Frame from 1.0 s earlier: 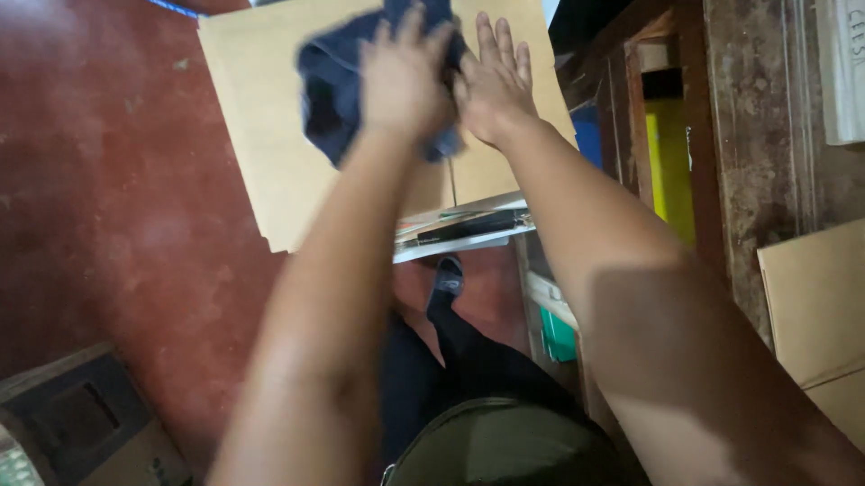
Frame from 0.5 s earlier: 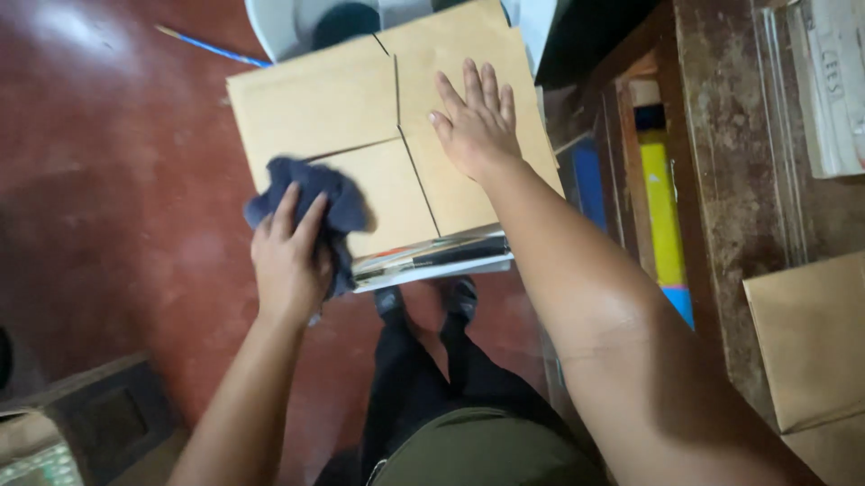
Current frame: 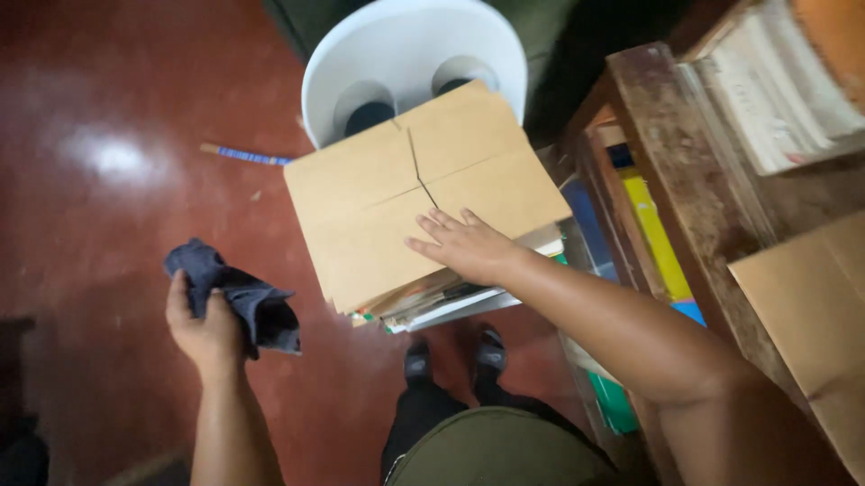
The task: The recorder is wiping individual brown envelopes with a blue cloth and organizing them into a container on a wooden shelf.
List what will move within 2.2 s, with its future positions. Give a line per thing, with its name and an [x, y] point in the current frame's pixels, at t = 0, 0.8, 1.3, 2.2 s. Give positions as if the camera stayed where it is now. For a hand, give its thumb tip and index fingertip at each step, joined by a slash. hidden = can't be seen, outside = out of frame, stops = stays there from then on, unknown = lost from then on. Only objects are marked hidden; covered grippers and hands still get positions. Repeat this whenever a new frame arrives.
dark blue cloth: [236, 297] [331, 133] [395, 197] [368, 168]
brown envelope: [424, 192] [470, 136] [410, 263] [536, 226]
left hand: [220, 292]/[181, 268] [331, 171]/[336, 104] [436, 207]/[460, 185] [396, 182]/[394, 127]
right hand: [456, 259]/[411, 239] [533, 167]/[546, 138] [472, 233]/[475, 208] [611, 229]/[635, 211]

